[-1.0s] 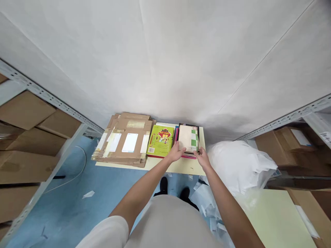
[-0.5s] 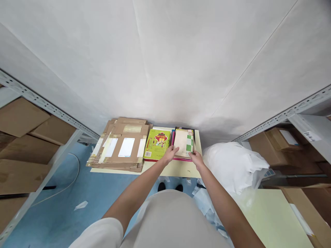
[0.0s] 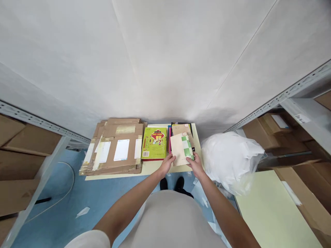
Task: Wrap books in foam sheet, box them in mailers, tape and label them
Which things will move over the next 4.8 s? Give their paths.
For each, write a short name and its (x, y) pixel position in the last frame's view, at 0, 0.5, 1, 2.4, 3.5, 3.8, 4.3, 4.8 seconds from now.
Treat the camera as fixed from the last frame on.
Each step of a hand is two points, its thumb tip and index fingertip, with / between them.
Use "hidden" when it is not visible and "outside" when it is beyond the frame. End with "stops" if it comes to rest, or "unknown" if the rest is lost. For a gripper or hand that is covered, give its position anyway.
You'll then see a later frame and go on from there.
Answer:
green and white checkered book: (182, 149) (183, 155) (213, 173) outside outside outside outside outside
left hand: (176, 156)/(174, 153) (179, 164)/(178, 159) (198, 168)/(199, 166) (299, 223)/(287, 215) outside/(323, 220) outside/(325, 238) outside outside
right hand: (187, 158)/(189, 154) (177, 177)/(174, 170) (202, 205)/(202, 189) outside outside outside outside outside

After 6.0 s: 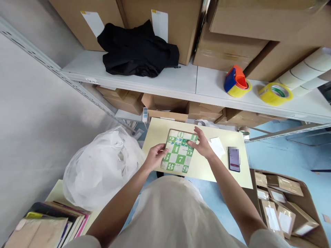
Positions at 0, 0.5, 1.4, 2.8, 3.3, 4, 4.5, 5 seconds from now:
green and white checkered book: (179, 152) (170, 143) (157, 129) stops
orange and blue tape dispenser: (237, 81) (237, 81) (237, 81) (237, 81) (235, 81) (226, 148) (211, 166) (212, 158)
left hand: (170, 150)/(170, 147) (162, 144)/(161, 140) (152, 133)/(151, 128) (222, 111)/(218, 106) (236, 82)/(229, 81) (222, 158)/(217, 147) (208, 174)/(205, 164) (209, 166)/(205, 157)
right hand: (187, 142)/(192, 129) (179, 143)/(176, 142) (164, 131)/(163, 130) (241, 113)/(241, 110) unknown

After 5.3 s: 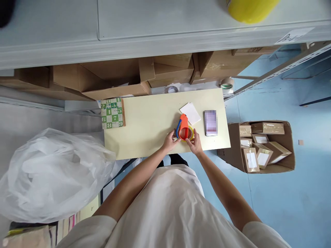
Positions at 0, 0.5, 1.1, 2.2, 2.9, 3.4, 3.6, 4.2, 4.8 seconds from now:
white foam sheet: hidden hidden hidden outside hidden hidden hidden (72, 176) (124, 146)
left hand: (181, 139)/(176, 129) (158, 146)/(157, 141) (84, 191)/(81, 184) outside outside outside outside (49, 182)/(31, 143) (99, 157)/(105, 127)
right hand: (186, 139)/(194, 128) (186, 134)/(191, 123) (119, 157)/(115, 157) outside unknown

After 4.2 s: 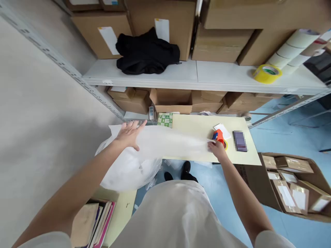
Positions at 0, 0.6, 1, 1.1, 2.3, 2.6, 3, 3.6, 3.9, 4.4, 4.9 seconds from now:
green and white checkered book: (165, 121) (165, 121) (165, 121) (165, 121) (165, 120) (166, 121) (182, 125) (205, 145) (201, 149) (200, 149) (196, 148)
white foam sheet: (164, 143) (178, 141) (182, 143) (182, 144) (179, 146) (179, 146) (179, 146) (179, 146) (179, 146) (179, 146) (182, 143)
left hand: (138, 150)/(145, 121) (155, 148)/(163, 128) (176, 150)/(174, 140) (176, 150)/(174, 141) unknown

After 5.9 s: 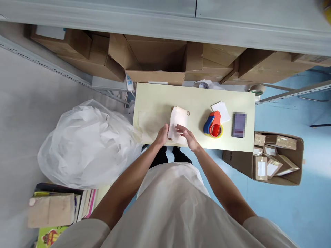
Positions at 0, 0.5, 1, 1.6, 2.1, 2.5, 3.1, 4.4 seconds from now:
green and white checkered book: (178, 124) (175, 123) (177, 125) (195, 125) (178, 122) (176, 125) (167, 116) (148, 100)
white foam sheet: (172, 126) (167, 122) (173, 127) (185, 125) (178, 124) (176, 128) (167, 119) (149, 103)
left hand: (166, 124)/(175, 127) (167, 129)/(162, 124) (168, 127)/(166, 126) (187, 130)/(188, 127) (166, 122)/(170, 125) (168, 133)/(163, 129) (161, 123)/(160, 121) (149, 119)/(148, 113)
right hand: (183, 130)/(176, 126) (168, 134)/(166, 131) (185, 131)/(184, 127) (194, 134)/(198, 128) (169, 134)/(174, 126) (188, 138)/(190, 133) (177, 128)/(175, 123) (177, 128)/(179, 121)

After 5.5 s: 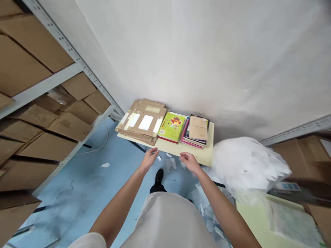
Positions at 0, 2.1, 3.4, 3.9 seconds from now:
flat cardboard mailer with white labels: (147, 119) (119, 123) (103, 113) (90, 105)
flat cardboard mailer with white labels: hidden (146, 140) (142, 147) (140, 120)
left hand: (160, 150)/(158, 149) (108, 130)/(107, 129) (90, 126)/(87, 125) (75, 120)/(72, 120)
right hand: (180, 157)/(179, 155) (154, 118)/(158, 120) (150, 134)/(151, 131) (154, 111)/(159, 111)

